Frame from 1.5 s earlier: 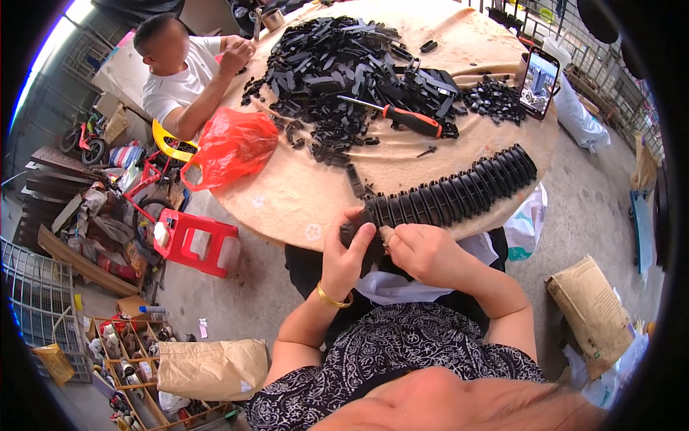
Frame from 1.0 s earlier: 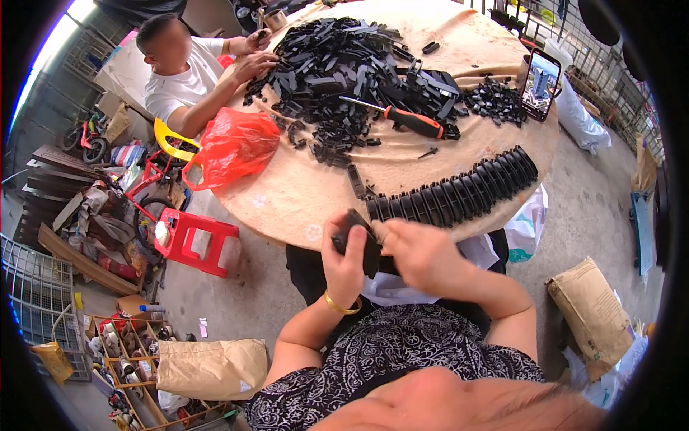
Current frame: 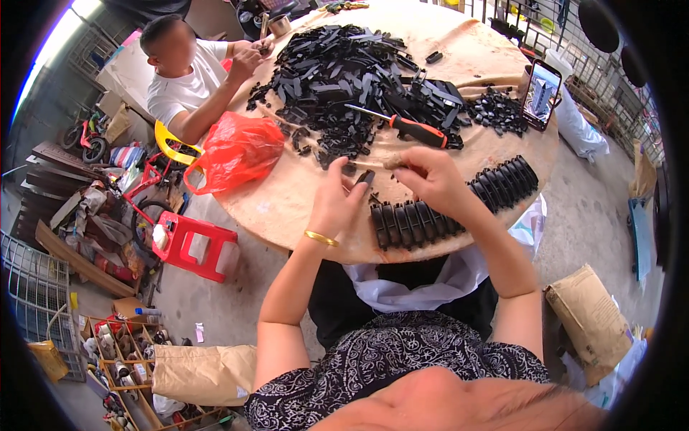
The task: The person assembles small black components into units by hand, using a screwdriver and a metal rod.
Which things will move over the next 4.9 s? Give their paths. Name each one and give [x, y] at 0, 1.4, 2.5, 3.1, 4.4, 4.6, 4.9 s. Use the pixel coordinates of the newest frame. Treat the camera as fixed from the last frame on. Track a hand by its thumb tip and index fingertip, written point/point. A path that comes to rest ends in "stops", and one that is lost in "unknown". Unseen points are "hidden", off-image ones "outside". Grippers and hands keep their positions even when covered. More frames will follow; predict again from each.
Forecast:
bunch of black plastic units: [349, 172] [350, 209] [355, 214] [361, 217] [364, 216] [366, 222] [366, 225]
small metal rod tool: [396, 164] [376, 225] hidden hidden [382, 213] [381, 209] [381, 218]
left hand: [362, 186]/[345, 164] [361, 205]/[359, 192] [357, 202]/[365, 187] [358, 204]/[363, 191] [369, 209]/[365, 192] [370, 210]/[368, 198] [373, 218]/[368, 204]
right hand: [398, 176]/[393, 170] [385, 253]/[380, 235] [444, 150]/[434, 140] [421, 166]/[420, 157] [384, 221]/[392, 218] [390, 239]/[393, 226] [393, 256]/[396, 242]

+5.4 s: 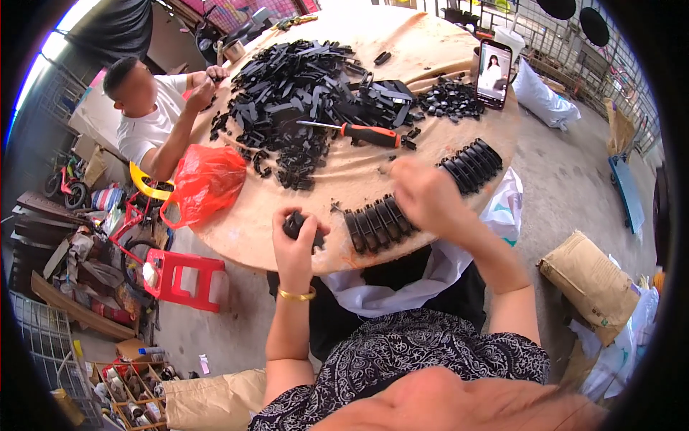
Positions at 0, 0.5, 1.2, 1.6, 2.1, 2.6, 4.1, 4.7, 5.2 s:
bunch of black plastic units: [300, 228] [341, 225] [337, 232] [339, 237] [339, 234] [408, 286] hidden hidden hidden
small metal rod tool: hidden hidden [362, 213] [358, 229] [365, 238] hidden [423, 226] [371, 231] [373, 236]
left hand: [311, 217]/[302, 208] [357, 229]/[339, 217] [335, 219]/[341, 209] [350, 228]/[347, 220] [349, 225]/[344, 219] [415, 292]/[418, 268] [382, 244]/[353, 213] [335, 212]/[361, 211] [357, 223]/[369, 220]
right hand: [399, 188]/[390, 172] [378, 173]/[378, 163] [363, 226]/[374, 222] [369, 254]/[374, 242] [377, 268]/[372, 251] [419, 143]/[419, 138] [424, 240]/[419, 224] [370, 244]/[370, 231] [382, 256]/[384, 247]

